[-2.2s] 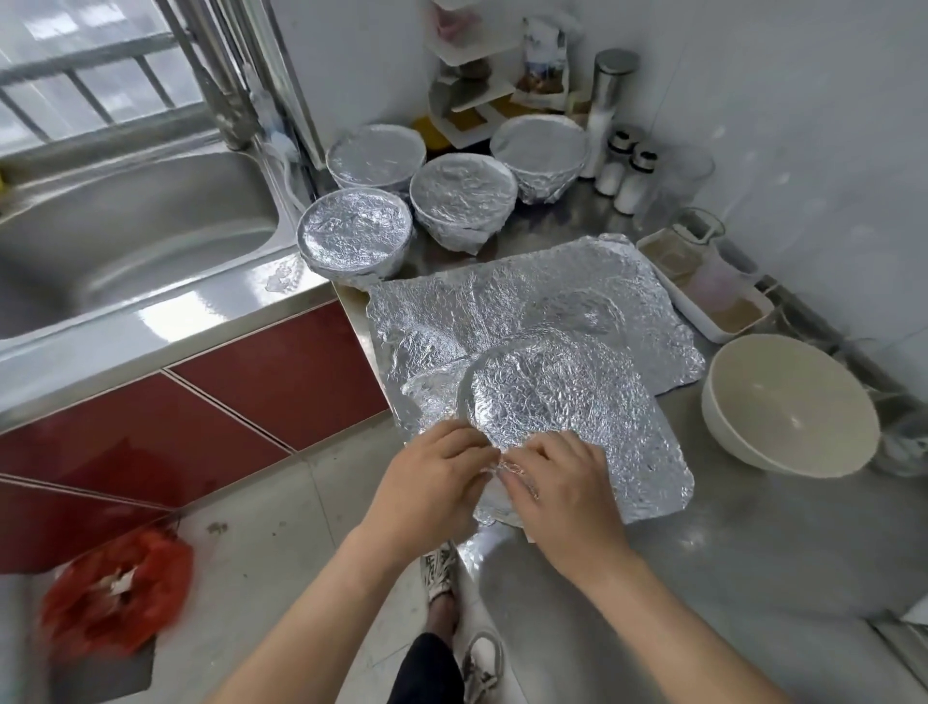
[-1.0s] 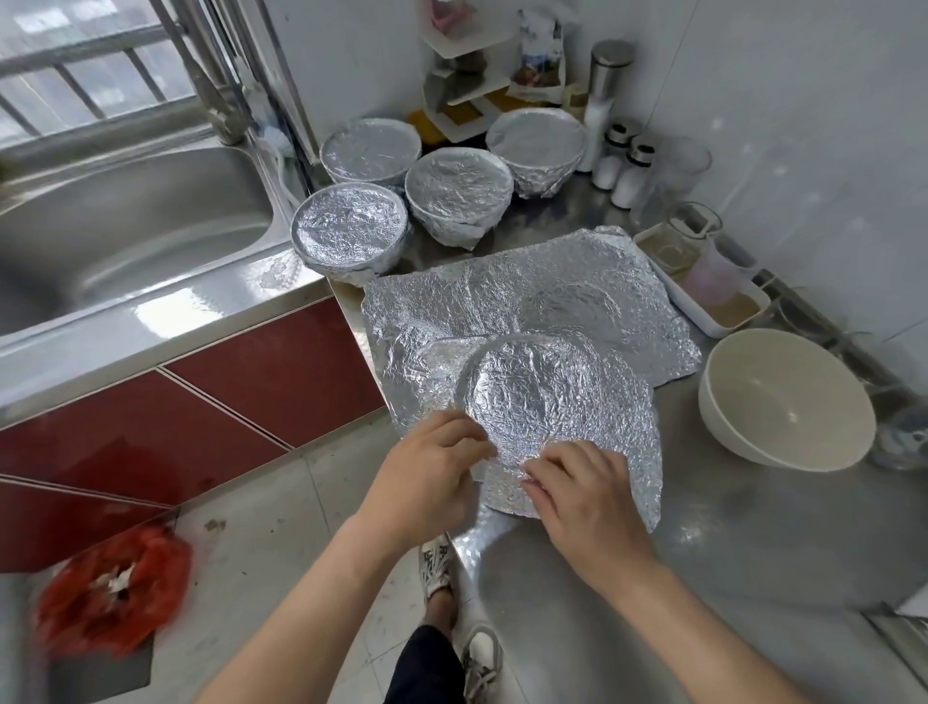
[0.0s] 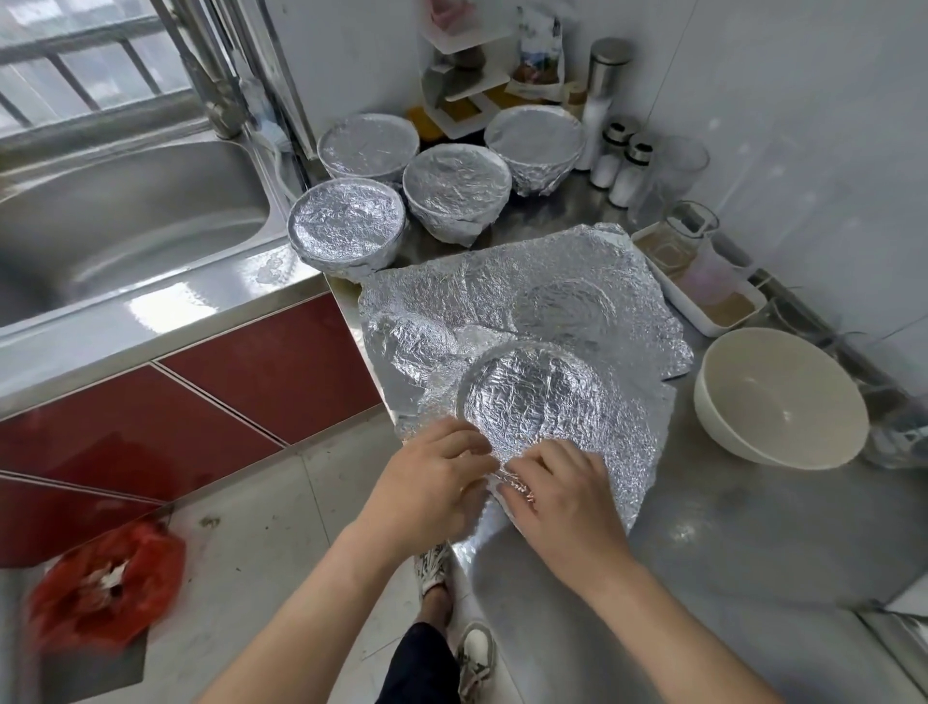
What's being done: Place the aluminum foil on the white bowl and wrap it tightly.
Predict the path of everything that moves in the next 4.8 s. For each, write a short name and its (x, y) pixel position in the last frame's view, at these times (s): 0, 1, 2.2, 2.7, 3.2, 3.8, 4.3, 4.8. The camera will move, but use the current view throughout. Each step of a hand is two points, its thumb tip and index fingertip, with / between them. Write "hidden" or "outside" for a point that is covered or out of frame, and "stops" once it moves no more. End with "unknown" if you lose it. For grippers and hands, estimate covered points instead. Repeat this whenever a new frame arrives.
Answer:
foil-covered bowl: (534, 409) (540, 418) (544, 415) (558, 415) (543, 418) (550, 416) (542, 416) (554, 421)
left hand: (481, 475)/(495, 467) (481, 476)/(495, 468) (514, 483)/(517, 475) (518, 454)/(519, 468) (512, 488)/(517, 478) (505, 469)/(511, 479) (510, 489)/(512, 479) (481, 475)/(511, 475)
right hand: (503, 480)/(510, 474) (510, 493)/(509, 487) (526, 489)/(526, 484) (535, 481)/(534, 493) (532, 488)/(531, 481) (530, 480)/(533, 494) (525, 496)/(528, 485) (538, 492)/(535, 505)

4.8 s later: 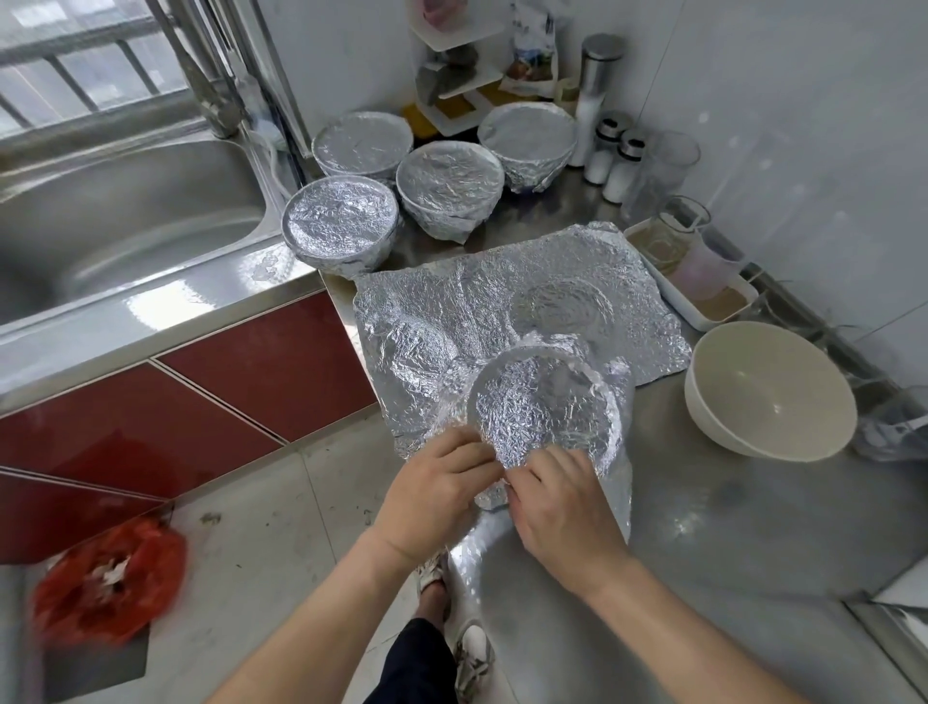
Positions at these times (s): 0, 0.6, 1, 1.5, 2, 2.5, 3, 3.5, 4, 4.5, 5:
left hand: (471, 468)/(499, 467) (488, 451)/(491, 458) (484, 463)/(491, 456) (467, 427)/(455, 420) (476, 456)/(459, 454) (471, 435)/(458, 432) (474, 451)/(462, 451) (479, 442)/(470, 443) (472, 458)/(474, 450) (479, 443)/(478, 438) (499, 482)/(491, 482)
right hand: (527, 484)/(524, 497) (519, 489)/(517, 482) (517, 479)/(522, 494) (492, 480)/(498, 472) (500, 487)/(505, 491) (482, 477)/(488, 477) (500, 484)/(503, 488) (488, 483)/(492, 480) (508, 488)/(507, 500) (508, 487)/(509, 484) (509, 485)/(509, 493)

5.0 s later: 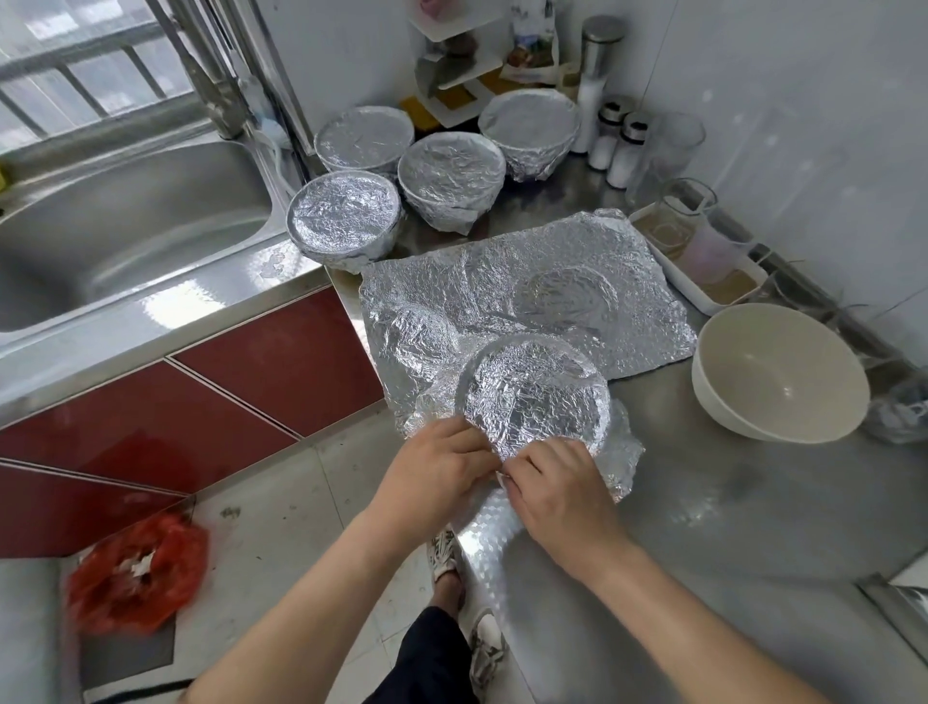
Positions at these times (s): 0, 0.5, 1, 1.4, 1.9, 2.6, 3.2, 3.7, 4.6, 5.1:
foil-covered bowl: (532, 402) (535, 401) (550, 403) (544, 405) (546, 406) (554, 403) (555, 402) (533, 392) (540, 422) (544, 420)
left hand: (504, 468)/(496, 469) (511, 481)/(510, 470) (493, 447)/(512, 456) (494, 471)/(506, 457) (495, 466)/(511, 474) (514, 456)/(518, 469) (565, 472)/(552, 477) (564, 470)/(563, 483) (466, 374)/(467, 377) (486, 436)/(486, 437)
right hand: (515, 472)/(515, 479) (531, 480)/(538, 478) (547, 473)/(543, 482) (507, 481)/(514, 463) (537, 476)/(539, 483) (571, 481)/(564, 484) (583, 480)/(580, 473) (613, 425)/(602, 441) (611, 394)/(608, 407) (586, 344)/(583, 328)

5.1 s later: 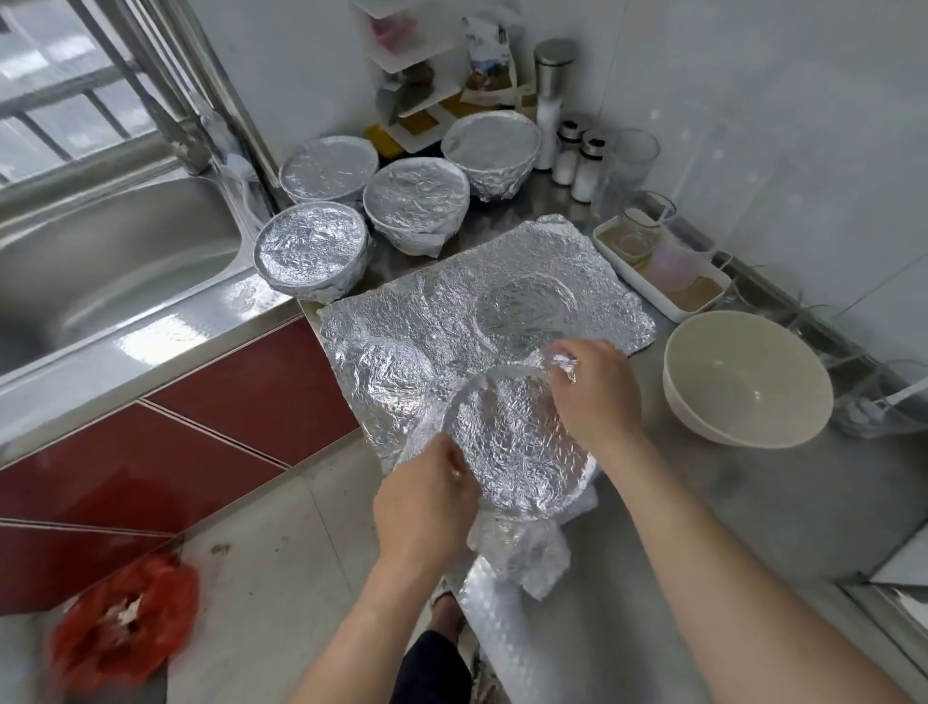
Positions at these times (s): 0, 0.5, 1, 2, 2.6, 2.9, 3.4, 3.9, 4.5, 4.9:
foil-covered bowl: (518, 443) (522, 445) (522, 448) (524, 450) (523, 462) (523, 461) (531, 464) (522, 474) (521, 484) (520, 486)
left hand: (461, 463)/(460, 465) (531, 392)/(519, 350) (533, 402)/(523, 360) (498, 382)/(508, 352) (504, 413)/(498, 369) (507, 413)/(498, 372) (494, 412)/(495, 375) (496, 403)/(500, 374) (510, 399)/(519, 385) (512, 398)/(522, 385)
right hand: (555, 363)/(552, 347) (615, 424)/(602, 428) (582, 393)/(573, 394) (582, 379)/(573, 364) (581, 403)/(574, 415) (575, 396)/(570, 385) (569, 379)/(565, 378) (574, 407)/(560, 422) (549, 394)/(564, 368) (543, 404)/(532, 384)

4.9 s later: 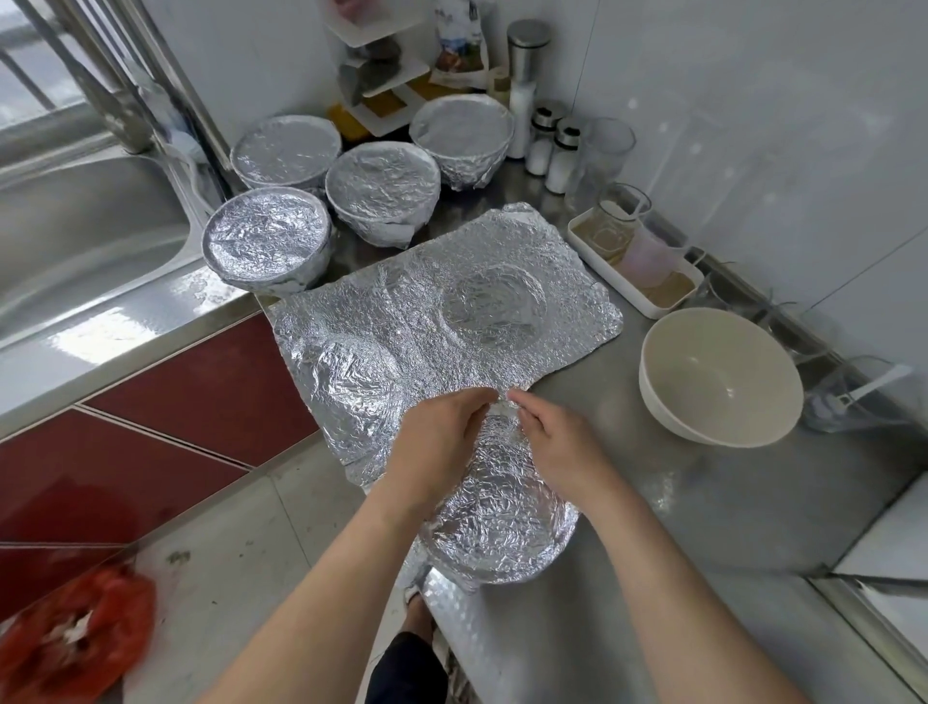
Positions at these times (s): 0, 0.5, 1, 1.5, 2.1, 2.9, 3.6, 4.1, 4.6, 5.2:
left hand: (488, 401)/(498, 386) (494, 400)/(491, 405) (470, 428)/(460, 382) (508, 445)/(482, 385) (492, 437)/(472, 383) (466, 431)/(466, 398) (462, 435)/(463, 399) (469, 431)/(472, 394) (475, 439)/(474, 393) (490, 442)/(488, 399)
right hand: (519, 406)/(508, 384) (516, 411)/(508, 393) (570, 429)/(552, 428) (558, 427)/(560, 402) (542, 412)/(532, 400) (509, 411)/(506, 386) (500, 411)/(493, 387) (545, 423)/(528, 417) (542, 433)/(548, 408) (526, 424)/(510, 423)

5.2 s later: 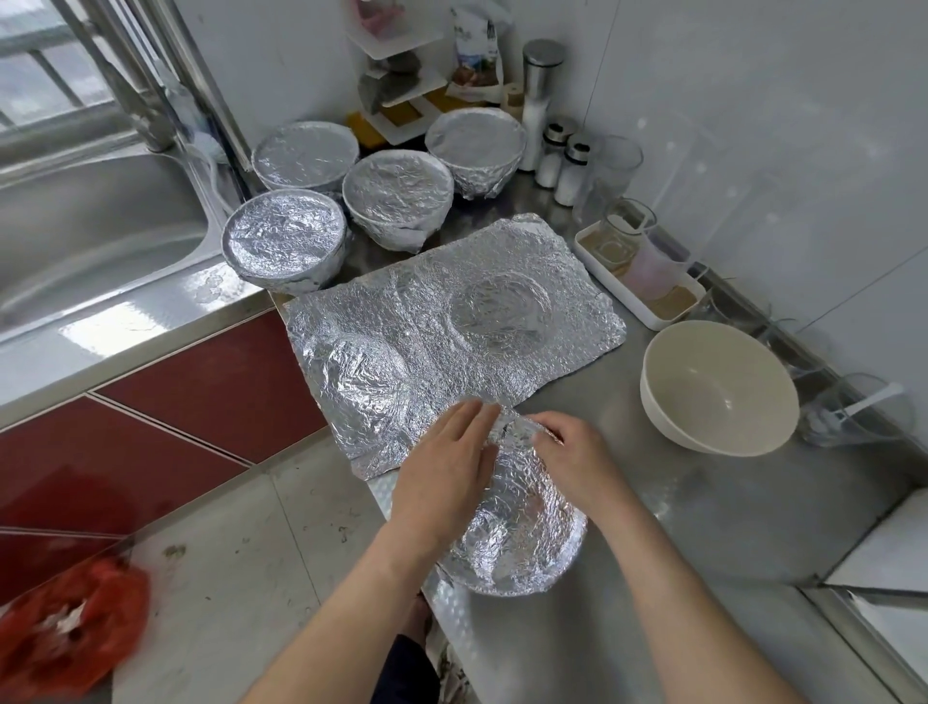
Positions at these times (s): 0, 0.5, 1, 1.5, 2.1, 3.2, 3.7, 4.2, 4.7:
foil-covered bowl: (505, 502) (504, 510) (506, 513) (503, 514) (499, 495) (526, 466) (531, 467) stops
left hand: (495, 442)/(494, 400) (463, 436)/(456, 417) (469, 426)/(470, 414) (484, 425)/(488, 411) (432, 432)/(439, 470) (447, 490)/(469, 550) (465, 403)/(468, 393) (458, 429)/(447, 405) (472, 411)/(473, 386)
right hand: (530, 426)/(515, 425) (515, 424)/(499, 411) (492, 423)/(485, 397) (489, 425)/(479, 412) (569, 410)/(568, 393) (628, 469)/(622, 458) (604, 492)/(543, 493) (617, 437)/(610, 426) (601, 424)/(575, 425)

